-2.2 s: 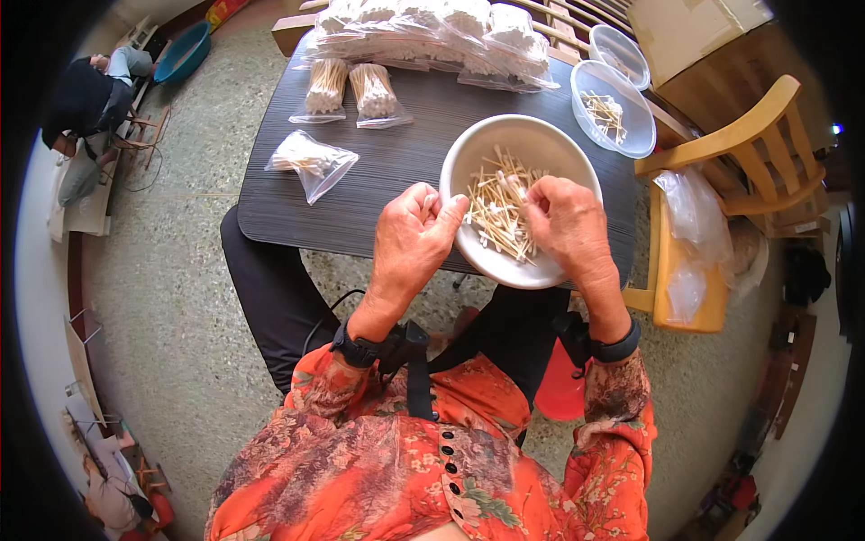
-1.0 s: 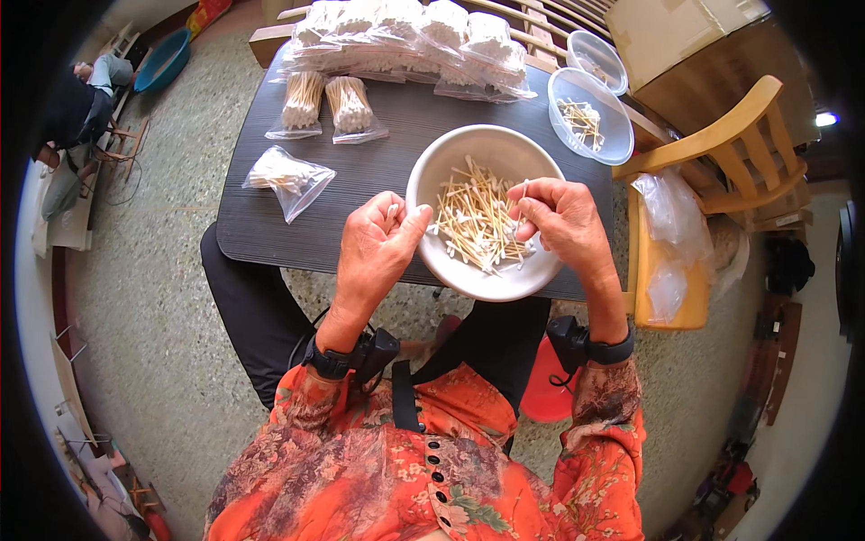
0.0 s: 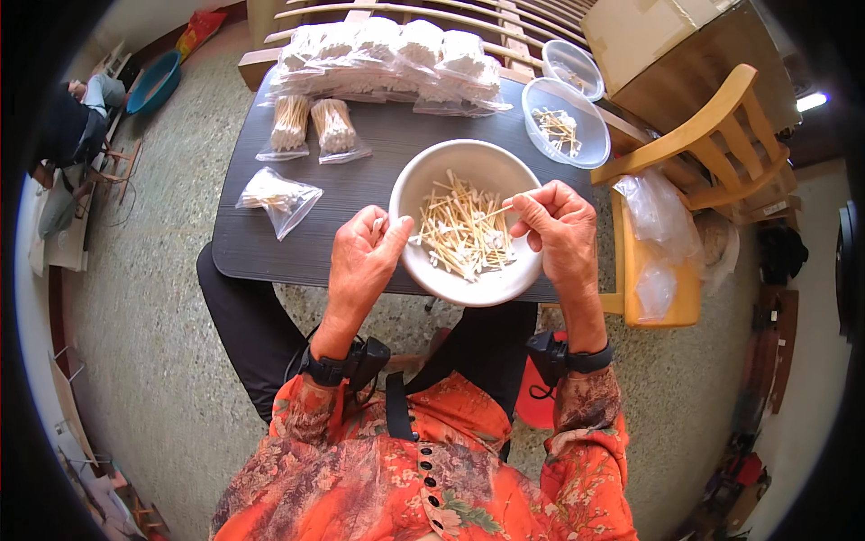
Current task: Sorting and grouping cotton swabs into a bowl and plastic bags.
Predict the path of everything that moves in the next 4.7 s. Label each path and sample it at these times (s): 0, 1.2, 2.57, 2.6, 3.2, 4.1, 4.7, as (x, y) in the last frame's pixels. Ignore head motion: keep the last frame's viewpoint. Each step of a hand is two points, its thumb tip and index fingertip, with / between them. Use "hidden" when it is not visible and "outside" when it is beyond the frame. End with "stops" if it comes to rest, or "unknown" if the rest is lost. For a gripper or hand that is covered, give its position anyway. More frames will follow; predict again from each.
wooden cotton swab: (377, 227) (381, 225) (380, 225) (381, 224) (382, 224) (378, 223) (449, 232)
wooden cotton swab: hidden hidden (538, 163) (555, 151) hidden hidden hidden
wooden cotton swab: hidden hidden hidden hidden hidden (506, 198) (492, 215)
left hand: (408, 220)/(398, 236) (410, 219)/(398, 236) (410, 219)/(398, 236) (410, 219)/(398, 236) (413, 218)/(398, 237) (411, 221)/(393, 236) (471, 245)/(467, 240)
right hand: (517, 200)/(522, 204) (497, 220)/(504, 217) (552, 151)/(557, 148) (567, 137)/(575, 133) (510, 219)/(520, 205) (506, 208)/(505, 200) (497, 217)/(499, 210)

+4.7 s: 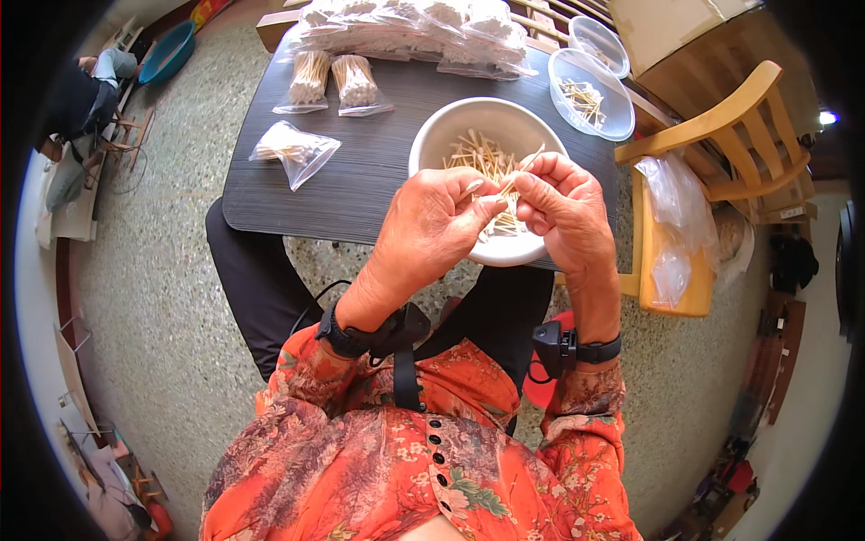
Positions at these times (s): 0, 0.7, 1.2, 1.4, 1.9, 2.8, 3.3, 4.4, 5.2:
wooden cotton swab: (472, 189) hidden hidden hidden hidden (495, 148) (508, 165) (485, 203) (493, 182)
wooden cotton swab: (518, 174) (523, 163) (520, 158) (525, 162) (544, 189) (546, 173) hidden (614, 137) hidden
left hand: (494, 203)/(491, 199) (505, 187)/(501, 201) (501, 187)/(502, 200) (499, 188)/(505, 203) (513, 215)/(515, 220) (493, 156)/(501, 170) (507, 173)/(507, 174) (476, 167)/(492, 180) (464, 177)/(475, 171)
right hand: (523, 176)/(524, 170) (550, 159)/(541, 157) (546, 167)/(529, 166) (546, 168)/(530, 155) (560, 185)/(541, 181) (527, 182)/(523, 183) (562, 141)/(565, 131) (640, 139)/(639, 136) (537, 205)/(524, 175)

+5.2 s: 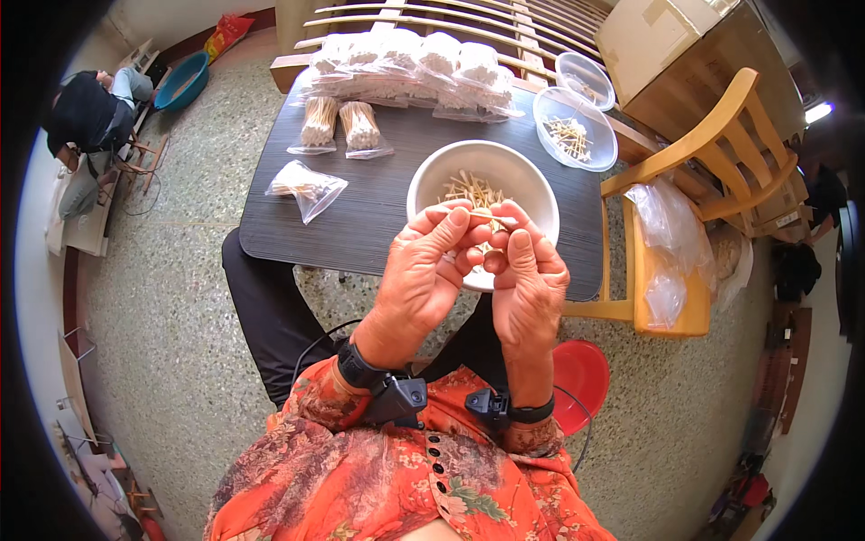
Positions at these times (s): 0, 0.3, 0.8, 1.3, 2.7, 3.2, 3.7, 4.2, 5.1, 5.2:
wooden cotton swab: (480, 215) (490, 229) (499, 242) (488, 231) (493, 230) (444, 188) (446, 198) (350, 186) (394, 210) (395, 210)
left hand: (454, 211)/(464, 206) (474, 227)/(485, 223) (465, 233)/(479, 231) (460, 221)/(472, 215) (471, 224)/(480, 222) (420, 178)/(443, 186) (413, 182)/(448, 192) (360, 180)/(380, 174) (425, 212)/(406, 195) (427, 213)/(407, 196)
right hand: (519, 233)/(508, 208) (533, 229)/(519, 217) (541, 239)/(519, 243) (521, 228)/(503, 219) (517, 230)/(508, 220) (537, 211)/(541, 204) (511, 230)/(520, 232) (495, 208)/(497, 199) (498, 225)/(508, 229) (503, 222)/(512, 224)

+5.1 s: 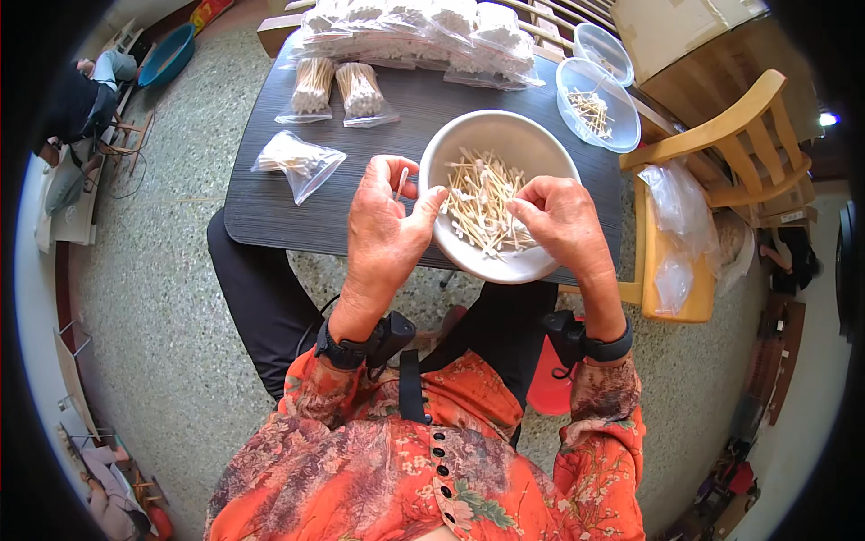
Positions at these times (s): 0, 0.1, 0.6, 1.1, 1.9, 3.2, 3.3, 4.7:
right hand: (515, 205)/(525, 209) (522, 202)/(530, 205) (544, 188)/(542, 190) (546, 179)/(540, 185) (475, 212)/(517, 198) (513, 197)/(512, 191) (513, 198)/(513, 192) (500, 164)/(516, 188)

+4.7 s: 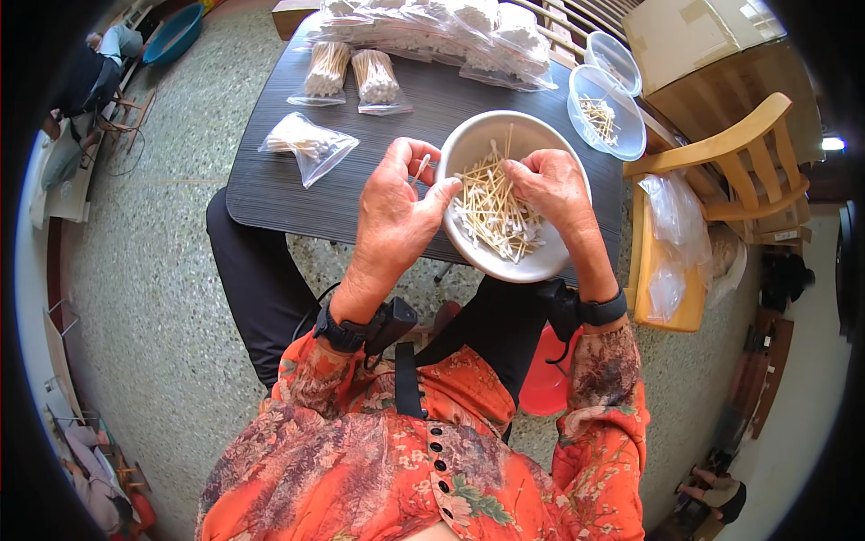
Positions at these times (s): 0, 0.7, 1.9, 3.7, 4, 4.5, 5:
wooden cotton swab: (420, 170) (416, 171) (416, 169) (415, 167) (414, 168) (416, 159) (473, 208)
wooden cotton swab: hidden hidden hidden hidden (502, 200) (548, 178) (541, 193)
left hand: (451, 185)/(438, 158) (450, 184)/(436, 158) (450, 184)/(436, 159) (455, 179)/(439, 156) (455, 179)/(442, 155) (446, 168)/(440, 156) (508, 215)/(508, 209)
right hand: (508, 163)/(521, 187) (553, 164)/(551, 172) (550, 177)/(549, 177) (503, 217)/(499, 213) (502, 212)/(501, 203) (559, 173)/(556, 167) (553, 189)/(549, 180)

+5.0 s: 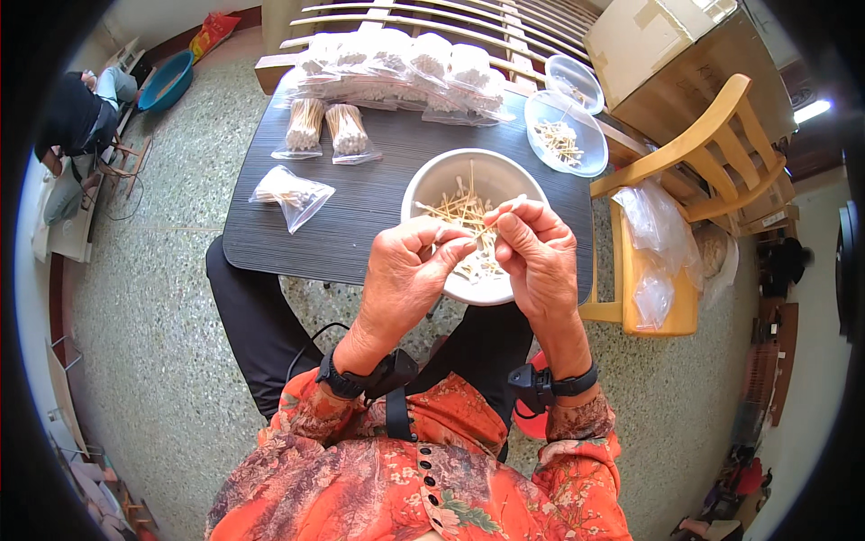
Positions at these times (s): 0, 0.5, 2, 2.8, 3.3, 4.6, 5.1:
wooden cotton swab: (437, 241) (435, 240) (418, 213) hidden hidden (408, 232) (416, 247)
wooden cotton swab: (497, 220) (495, 223) (473, 218) (481, 224) (466, 239) hidden hidden
left hand: (468, 244)/(469, 238) (470, 248)/(464, 251) (440, 200)/(452, 198) (470, 222)/(473, 212) (453, 228)/(461, 226) (437, 229)/(445, 239) (401, 216)/(435, 232)
right hand: (508, 215)/(504, 207) (523, 211)/(515, 195) (506, 223)/(490, 211) (517, 220)/(504, 235) (485, 231)/(482, 233) (467, 258)/(474, 282) (430, 265)/(454, 285)

